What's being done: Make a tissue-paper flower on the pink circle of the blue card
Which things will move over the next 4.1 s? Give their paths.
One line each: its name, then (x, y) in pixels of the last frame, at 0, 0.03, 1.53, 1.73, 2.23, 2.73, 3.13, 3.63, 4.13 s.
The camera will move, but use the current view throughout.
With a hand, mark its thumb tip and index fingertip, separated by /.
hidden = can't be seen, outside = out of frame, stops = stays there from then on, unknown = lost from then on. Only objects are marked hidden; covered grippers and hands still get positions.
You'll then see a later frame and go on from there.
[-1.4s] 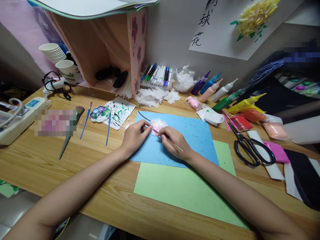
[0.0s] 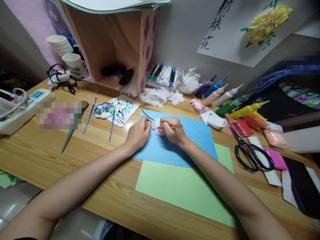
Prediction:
wooden craft stick: (169, 125) (169, 125) (197, 121) (196, 120) (196, 117) (197, 118) (187, 131) (180, 132) (173, 113)
small white tissue piece: hidden hidden hidden hidden (147, 83) (168, 129) (166, 127) (164, 127) (164, 121)
blue card with pink circle: (174, 140) (174, 140) (174, 140) (174, 140) (174, 140) (174, 140) (174, 140) (174, 140) (180, 133)
left hand: (150, 122)/(151, 123) (150, 122)/(151, 123) (147, 115)/(149, 114) (149, 100)/(148, 95) (147, 81)/(148, 82) (166, 128)/(166, 130) (163, 125)/(162, 126) (151, 116)/(153, 118) (151, 119)/(154, 120)
right hand: (164, 124)/(166, 130) (164, 124)/(166, 130) (192, 117)/(196, 124) (193, 116)/(197, 122) (192, 113)/(196, 119) (191, 115)/(195, 121) (180, 128)/(180, 134) (172, 129)/(173, 134) (167, 113)/(170, 119)

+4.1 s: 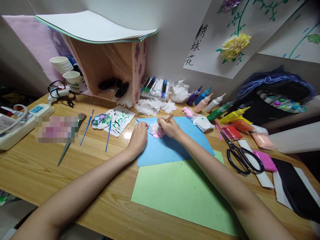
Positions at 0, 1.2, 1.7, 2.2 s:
wooden craft stick: (166, 122) (169, 125) (160, 118) (168, 125)

